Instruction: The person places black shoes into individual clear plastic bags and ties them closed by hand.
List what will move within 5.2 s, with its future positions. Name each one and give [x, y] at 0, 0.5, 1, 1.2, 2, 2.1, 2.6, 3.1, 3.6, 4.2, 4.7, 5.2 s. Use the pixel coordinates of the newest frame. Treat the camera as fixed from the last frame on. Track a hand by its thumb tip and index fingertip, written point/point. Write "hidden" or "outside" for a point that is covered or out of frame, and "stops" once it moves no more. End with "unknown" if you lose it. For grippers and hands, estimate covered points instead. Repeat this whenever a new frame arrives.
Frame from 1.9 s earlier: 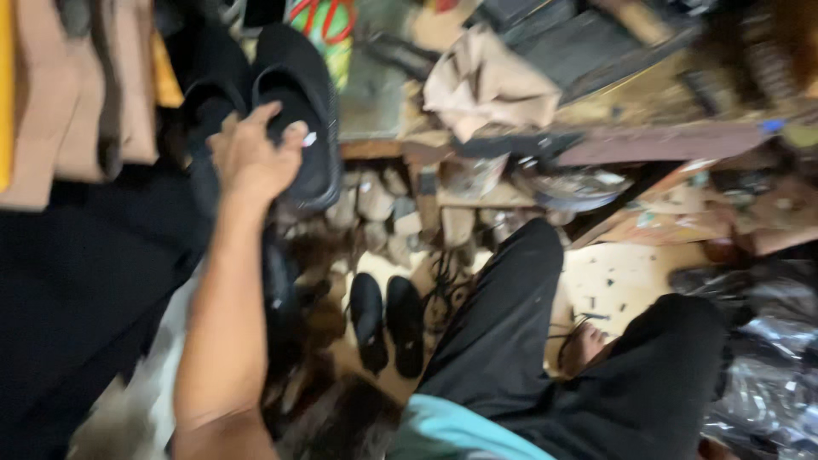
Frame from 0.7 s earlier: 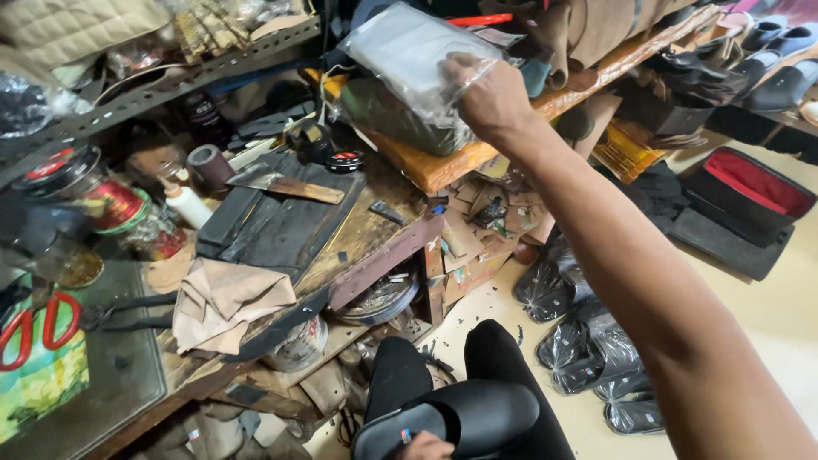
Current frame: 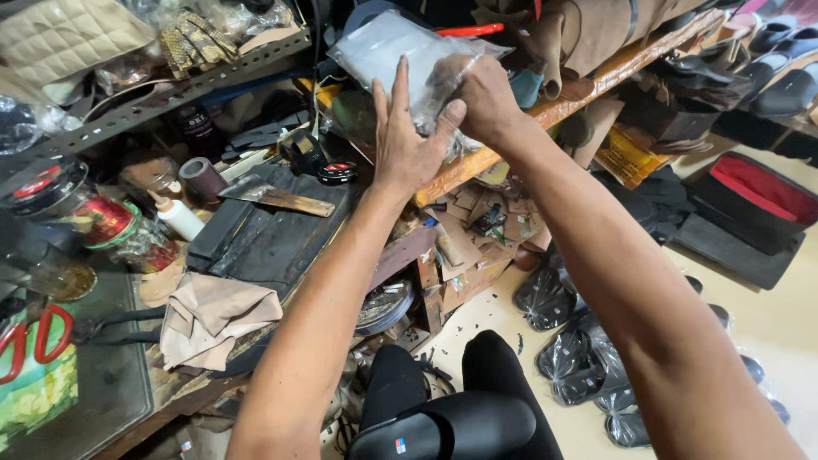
pack of clear plastic bags: [403, 61] [415, 59] [401, 60] [396, 63] [393, 68] [394, 68] [381, 49] [387, 50] [409, 53] [403, 77] [394, 80] [403, 79]
left hand: [461, 105]/[400, 55] [413, 117]/[389, 60] [421, 97]/[407, 55] [408, 110]/[403, 60] [415, 121]/[398, 60] [412, 100]/[401, 64] [413, 101]/[400, 68] [422, 95]/[410, 62] [422, 106]/[413, 55] [439, 104]/[406, 32] [467, 113]/[457, 75] [434, 103]/[441, 77]
right hand: [445, 92]/[441, 91] [447, 90]/[440, 104] [445, 82]/[449, 90] [434, 91]/[434, 71] [454, 86]/[435, 88] [454, 88]/[443, 92] [443, 94]/[435, 82] [437, 88]/[433, 86] [461, 98]/[451, 114] [496, 112]/[483, 114] [459, 117]/[512, 122] [463, 102]/[470, 120]

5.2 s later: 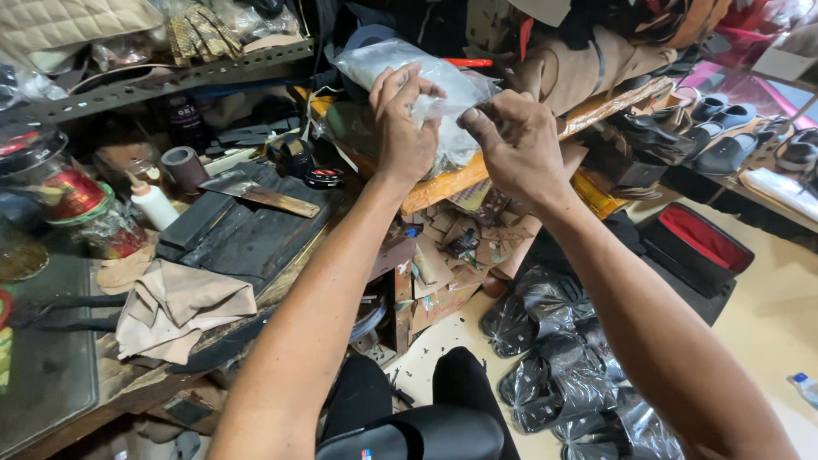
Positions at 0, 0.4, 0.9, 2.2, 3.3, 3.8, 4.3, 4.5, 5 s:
clear plastic bag: [450, 125] [452, 123] [462, 139] [488, 158] [511, 278] [494, 370] [516, 394] [504, 396] [451, 392]
pack of clear plastic bags: [415, 83] [413, 84] [410, 71] [419, 83] [415, 118] [415, 118] hidden hidden hidden
left hand: [430, 117]/[440, 94] [417, 127]/[433, 92] [429, 107]/[438, 87] [434, 118]/[446, 106] [399, 147]/[401, 134] [402, 359]/[433, 309] outside/[480, 380] [524, 442]/[473, 349] [442, 370]/[445, 384]
right hand: [462, 113]/[465, 131] [480, 106]/[484, 144] [477, 168]/[491, 206] [501, 134]/[522, 143] [659, 266]/[659, 276] [576, 316]/[578, 328] [555, 336]/[555, 350] [519, 361]/[535, 380] [637, 358]/[537, 318]

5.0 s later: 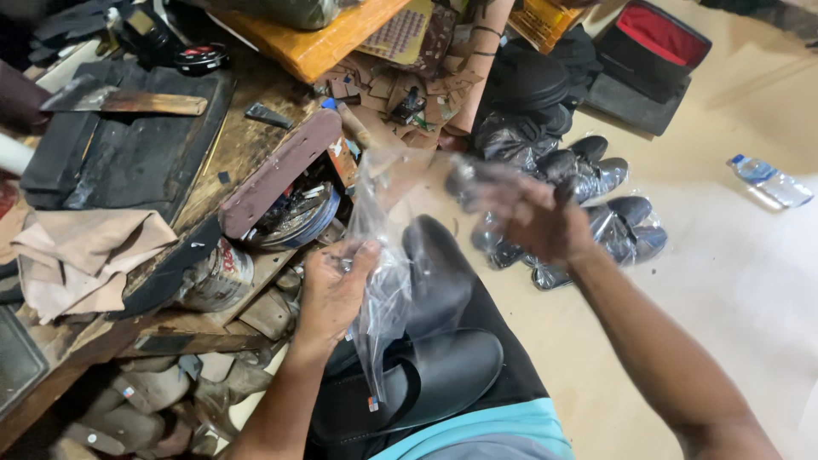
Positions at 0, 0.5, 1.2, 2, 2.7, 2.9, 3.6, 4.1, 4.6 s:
black slipper: [415, 307] [415, 307] [415, 307] [415, 307] [379, 290] [348, 298] [376, 345] stops
black slipper: [409, 383] [409, 383] [409, 383] [409, 383] [433, 342] [436, 286] [405, 295] [494, 254] [451, 271]
clear plastic bag: [396, 262] [392, 262] [448, 243] [366, 270] [206, 333] [201, 369] [245, 293] [361, 207] [413, 227]
left hand: [382, 243]/[389, 256] [359, 251]/[365, 268] [409, 270]/[399, 243] [293, 315]/[324, 297] [177, 372]/[159, 355] [151, 403]/[132, 381] [247, 306]/[195, 273] [336, 249]/[317, 198] [405, 263]/[427, 211]
right hand: [576, 177]/[475, 163] [442, 248]/[436, 256] [447, 230]/[464, 236] [433, 222]/[441, 219] [418, 313]/[425, 318] [391, 319]/[414, 305] [446, 349]/[441, 301] [553, 303]/[512, 294] [483, 309]/[464, 287]

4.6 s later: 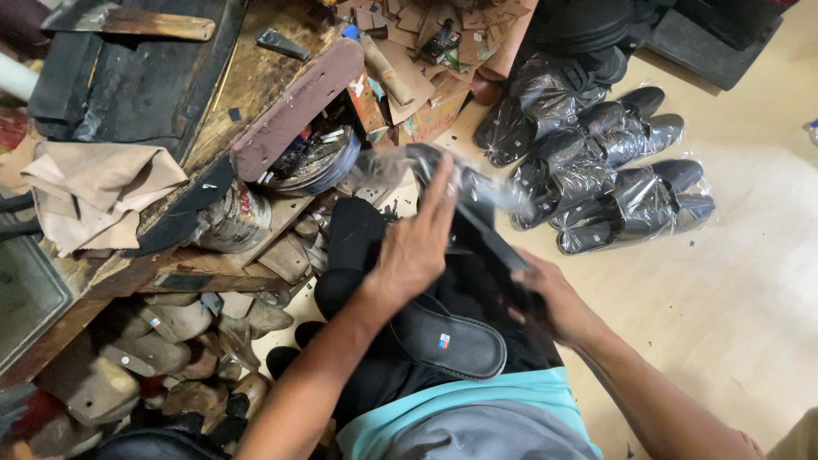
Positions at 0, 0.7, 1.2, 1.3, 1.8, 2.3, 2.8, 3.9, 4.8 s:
black slipper: [415, 326] [415, 326] [415, 326] [415, 326] [414, 314] [575, 279] [566, 247] [491, 231] [359, 238]
black slipper: [479, 236] [457, 197] [472, 193] [479, 193] [501, 207] [500, 172] [503, 152] [524, 222] [451, 216]
clear plastic bag: [441, 185] [430, 200] [455, 186] [458, 186] [490, 207] [492, 165] [497, 165] [501, 218] [428, 217]
left hand: [430, 225]/[458, 168] [450, 276]/[455, 254] [445, 233]/[461, 194] [445, 230]/[463, 179] [455, 199]/[489, 148] [437, 174]/[482, 132] [469, 229]/[517, 186] [439, 282]/[458, 234] [367, 287]/[378, 314]
right hand: [512, 280]/[492, 255] [467, 257]/[499, 222] [499, 262]/[532, 250] [511, 256]/[535, 249] [450, 376]/[427, 325] [622, 375]/[583, 351] [557, 312]/[534, 294] [519, 252]/[525, 230] [384, 273]/[382, 243]

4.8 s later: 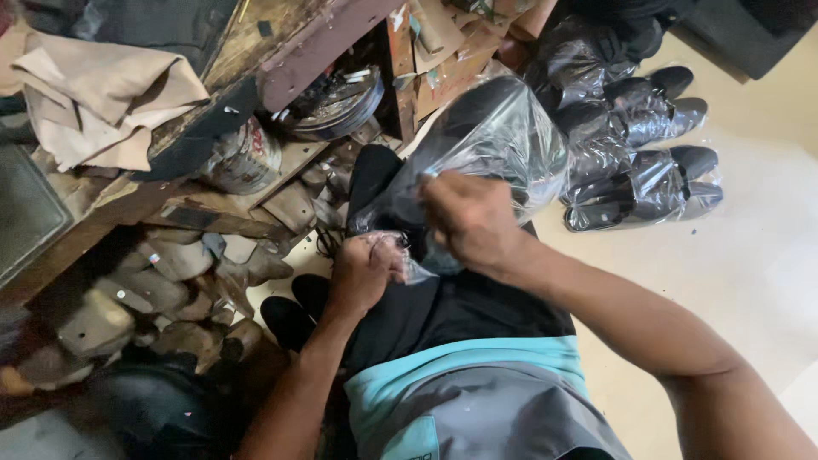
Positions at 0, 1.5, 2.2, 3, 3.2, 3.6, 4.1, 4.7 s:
black slipper: [428, 172] [338, 192] [365, 177] [340, 196] [345, 193] [331, 191] [331, 191] [354, 184]
black slipper: [505, 166] [416, 180] [428, 182] [416, 197] [415, 192] [407, 195] [408, 188] [427, 186]
clear plastic bag: [476, 166] [385, 187] [399, 184] [383, 199] [384, 193] [373, 194] [375, 189] [398, 189]
left hand: [396, 236]/[406, 266] [382, 262]/[377, 274] [371, 250]/[374, 258] [346, 294]/[350, 310] [353, 290]/[342, 308] [331, 273]/[340, 269] [353, 276]/[360, 279] [393, 245]/[386, 254]
right hand: [429, 220]/[425, 190] [394, 266]/[392, 258] [396, 283]/[409, 300] [347, 320]/[367, 324] [353, 314]/[367, 309] [350, 373]/[334, 339] [377, 302]/[384, 284] [416, 303]/[417, 302]

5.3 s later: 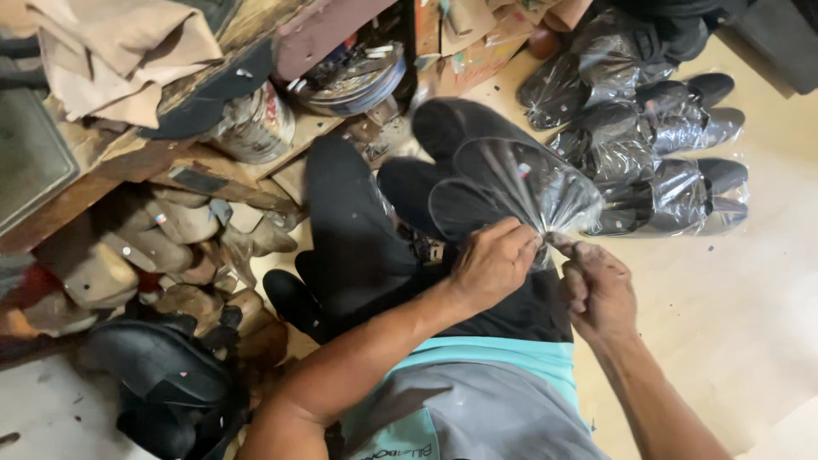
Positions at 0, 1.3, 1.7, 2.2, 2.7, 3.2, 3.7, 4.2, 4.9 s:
black slipper: [454, 211] [474, 174] [468, 173] [463, 173] [490, 233] [515, 165] [524, 159] [633, 213] [613, 199]
black slipper: [498, 160] [511, 183] [505, 183] [496, 182] [521, 173] [583, 178] [621, 187] [660, 248] [631, 221]
clear plastic bag: [498, 185] [497, 180] [489, 179] [483, 179] [517, 201] [551, 179] [579, 173] [652, 234] [622, 209]
left hand: [535, 239]/[533, 244] [507, 213]/[513, 211] [497, 216]/[499, 211] [482, 195]/[487, 200] [586, 237]/[598, 242] [524, 238]/[502, 218] [512, 276]/[506, 222] [308, 259]/[288, 235] [351, 231]/[340, 219]
right hand: [580, 244]/[566, 247] [496, 280]/[493, 271] [504, 226]/[515, 217] [517, 224]/[525, 228] [566, 194]/[575, 182] [567, 245]/[580, 226] [587, 268]/[580, 252] [619, 267]/[630, 262] [587, 235]/[590, 237]

